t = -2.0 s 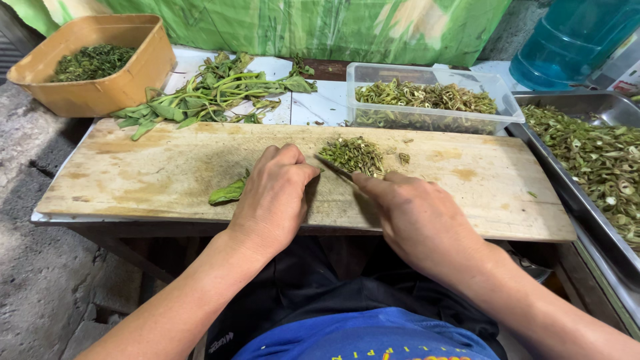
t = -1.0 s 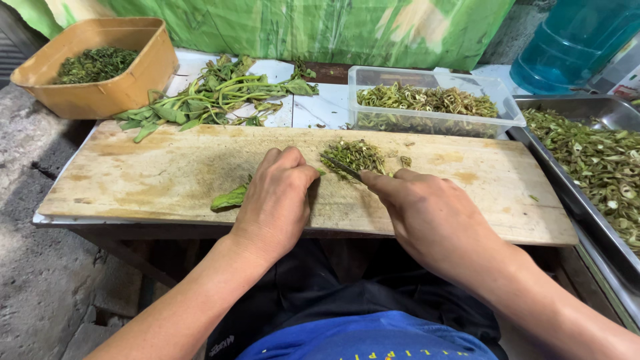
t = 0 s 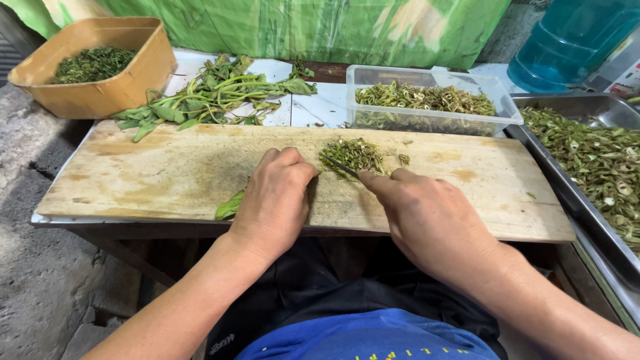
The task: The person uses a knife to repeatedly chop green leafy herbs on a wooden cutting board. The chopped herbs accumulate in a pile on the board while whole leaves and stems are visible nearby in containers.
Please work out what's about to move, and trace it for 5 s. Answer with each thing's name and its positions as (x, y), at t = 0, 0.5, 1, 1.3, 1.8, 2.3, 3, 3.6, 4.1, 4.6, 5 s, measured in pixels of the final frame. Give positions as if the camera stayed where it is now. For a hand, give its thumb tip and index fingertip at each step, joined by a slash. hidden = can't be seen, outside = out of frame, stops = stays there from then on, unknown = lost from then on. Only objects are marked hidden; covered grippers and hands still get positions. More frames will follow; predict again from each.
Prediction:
small kitchen knife: (345, 169) (339, 183) (343, 173) (337, 183) (330, 175) (335, 184) (344, 176) (334, 180) (345, 176) (336, 180) (344, 175)
right hand: (385, 199)/(362, 177) (388, 219)/(355, 189) (384, 201)/(359, 178) (390, 220)/(356, 189) (377, 209)/(347, 182) (385, 219)/(351, 190) (387, 204)/(363, 181) (384, 218)/(351, 187) (388, 206)/(364, 184) (388, 219)/(354, 185) (382, 204)/(360, 182)

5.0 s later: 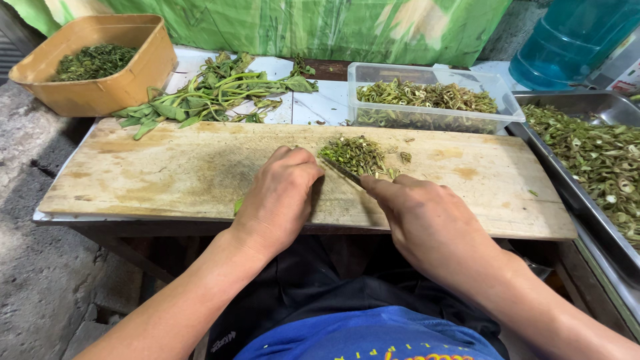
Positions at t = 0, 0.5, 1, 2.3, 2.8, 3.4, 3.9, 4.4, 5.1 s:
small kitchen knife: (346, 173) (341, 180) (341, 170) (346, 176) (340, 179) (343, 175) (339, 180) (343, 173) (333, 179)
small bunch of green leafy herbs: (238, 205) (238, 205) (237, 209) (318, 170) (318, 171) (319, 173) (318, 174) (317, 174) hidden
left hand: (309, 183)/(320, 180) (305, 188)/(317, 186) (311, 186)/(320, 178) (312, 174)/(316, 165) (311, 173)/(313, 169) (308, 174)/(312, 175) (306, 183)/(312, 184) (297, 194)/(308, 190) (300, 192)/(309, 188)
right hand: (384, 203)/(362, 181) (393, 217)/(358, 182) (382, 198)/(359, 176) (385, 205)/(362, 181) (389, 212)/(356, 182) (386, 206)/(360, 182) (393, 221)/(354, 181) (383, 201)/(359, 178) (378, 209)/(354, 185)

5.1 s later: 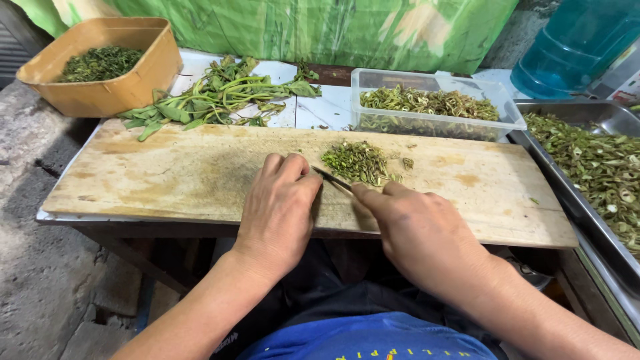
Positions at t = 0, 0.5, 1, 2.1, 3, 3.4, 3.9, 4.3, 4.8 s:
small kitchen knife: (336, 181) (341, 182) (335, 177) (349, 180) (335, 178) (342, 184) (331, 182) (352, 174) (348, 185)
right hand: (381, 212)/(357, 188) (391, 215)/(358, 185) (388, 212)/(353, 182) (394, 208)/(366, 185) (381, 211)/(352, 184) (393, 217)/(360, 189) (386, 226)/(350, 183) (390, 205)/(365, 179) (398, 222)/(363, 190)

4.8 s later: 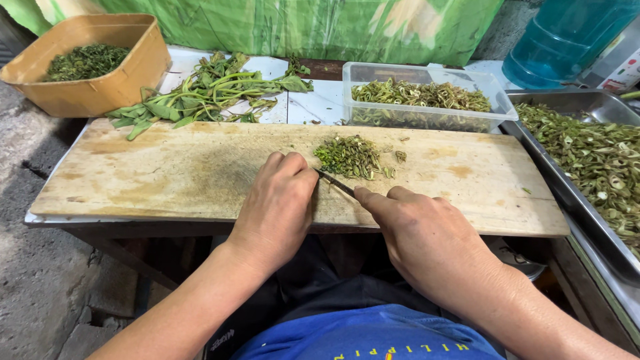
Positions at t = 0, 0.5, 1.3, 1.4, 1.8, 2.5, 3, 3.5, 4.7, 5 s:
small kitchen knife: (339, 184) (340, 175) (326, 182) (326, 177) (333, 184) (332, 173) (339, 187) (335, 174) (336, 181) (332, 188)
left hand: (301, 194)/(308, 190) (308, 176)/(312, 176) (297, 197)/(307, 191) (298, 200)/(309, 189) (295, 207)/(309, 182) (299, 199)/(311, 187) (298, 196)/(308, 194) (297, 199)/(316, 180) (298, 199)/(311, 183) (303, 188)/(309, 180)
right hand: (390, 220)/(355, 188) (380, 206)/(354, 181) (378, 219)/(344, 183) (370, 210)/(343, 178) (384, 220)/(354, 188) (373, 204)/(351, 179) (386, 223)/(354, 193) (372, 204)/(354, 183) (385, 213)/(358, 187) (385, 229)/(348, 192)

